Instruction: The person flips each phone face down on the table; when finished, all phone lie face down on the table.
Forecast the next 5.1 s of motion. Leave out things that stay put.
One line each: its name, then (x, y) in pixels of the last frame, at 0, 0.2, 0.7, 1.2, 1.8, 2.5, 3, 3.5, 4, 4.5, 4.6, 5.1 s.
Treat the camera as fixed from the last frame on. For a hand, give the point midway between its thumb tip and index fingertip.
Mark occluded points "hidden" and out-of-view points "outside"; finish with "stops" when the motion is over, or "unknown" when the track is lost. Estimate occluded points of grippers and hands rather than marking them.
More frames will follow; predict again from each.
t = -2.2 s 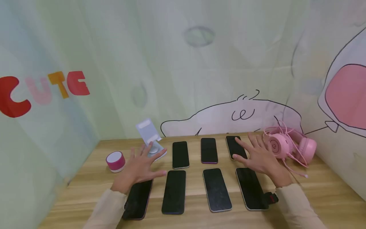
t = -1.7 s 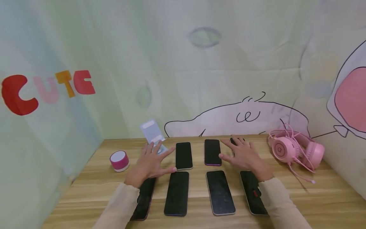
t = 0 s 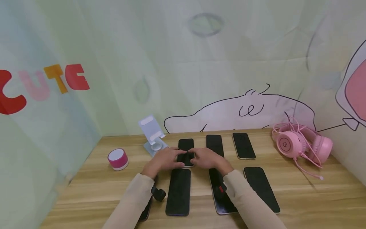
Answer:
left hand: (178, 157) (180, 157) (180, 156) (181, 150) (179, 144) (172, 147) (171, 150) (169, 151) (174, 153) (194, 151) (197, 151) (205, 151)
right hand: (182, 155) (183, 153) (187, 149) (187, 144) (180, 142) (182, 146) (182, 146) (183, 146) (186, 147) (204, 144) (208, 143) (215, 144)

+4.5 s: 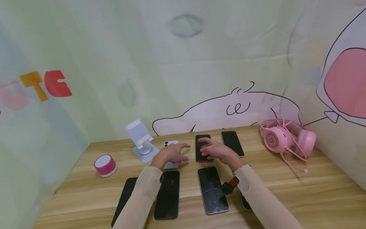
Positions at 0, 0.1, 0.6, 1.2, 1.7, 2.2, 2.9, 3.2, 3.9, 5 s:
pink smartphone: (204, 148) (204, 148) (204, 149) (206, 151) (205, 152) (205, 149) (199, 148) (197, 148) (195, 149) (204, 151)
left hand: (183, 152) (187, 152) (195, 152) (197, 155) (198, 156) (199, 149) (195, 143) (190, 143) (185, 148) (192, 151)
right hand: (193, 145) (197, 144) (204, 144) (205, 143) (205, 143) (205, 139) (200, 139) (200, 141) (199, 144) (209, 143)

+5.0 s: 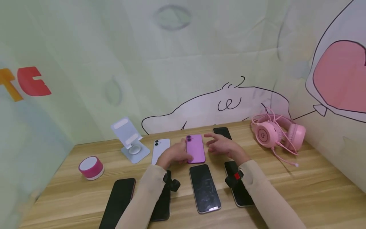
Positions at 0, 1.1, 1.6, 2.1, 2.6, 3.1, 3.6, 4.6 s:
cream smartphone: (224, 137) (225, 140) (224, 140) (220, 139) (220, 142) (224, 144) stops
left hand: (184, 149) (216, 143) (215, 141) (212, 130) (209, 138) (211, 144) (211, 147) (179, 153)
right hand: (200, 141) (223, 135) (224, 134) (216, 130) (216, 136) (217, 135) (217, 135) (198, 139)

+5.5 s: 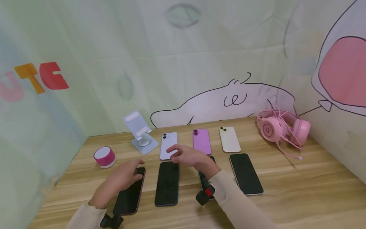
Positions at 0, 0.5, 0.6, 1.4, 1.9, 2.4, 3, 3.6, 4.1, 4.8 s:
pink smartphone: (130, 191) (130, 191) (130, 191) (132, 187) (126, 184) (118, 185) (127, 187) stops
left hand: (138, 169) (126, 179) (128, 179) (135, 175) (126, 170) (112, 172) (117, 181) (125, 181) (146, 179) (161, 176)
right hand: (163, 155) (144, 170) (142, 174) (139, 170) (134, 169) (127, 179) (129, 180) (144, 173) (162, 169) (171, 171)

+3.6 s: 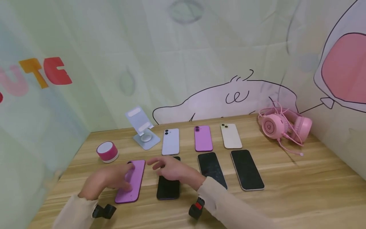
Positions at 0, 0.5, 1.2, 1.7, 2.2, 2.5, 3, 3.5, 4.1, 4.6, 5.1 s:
blue smartphone: (169, 179) (169, 179) (169, 179) (171, 178) (173, 176) (178, 175) (175, 174) (170, 173) (167, 174) (169, 174) (170, 177)
left hand: (128, 175) (148, 174) (163, 171) (165, 171) (168, 168) (172, 161) (170, 161) (169, 163) (161, 162) (162, 167) (161, 173)
right hand: (146, 168) (164, 165) (173, 166) (174, 160) (175, 156) (175, 152) (171, 152) (167, 157) (170, 161) (172, 160) (172, 159)

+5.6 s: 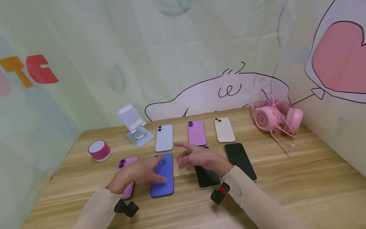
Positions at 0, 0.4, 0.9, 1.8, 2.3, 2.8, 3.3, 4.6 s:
left hand: (160, 169) (180, 169) (191, 161) (191, 163) (196, 161) (199, 151) (195, 150) (192, 150)
right hand: (170, 152) (186, 149) (201, 147) (205, 150) (206, 145) (204, 140) (201, 144) (196, 154)

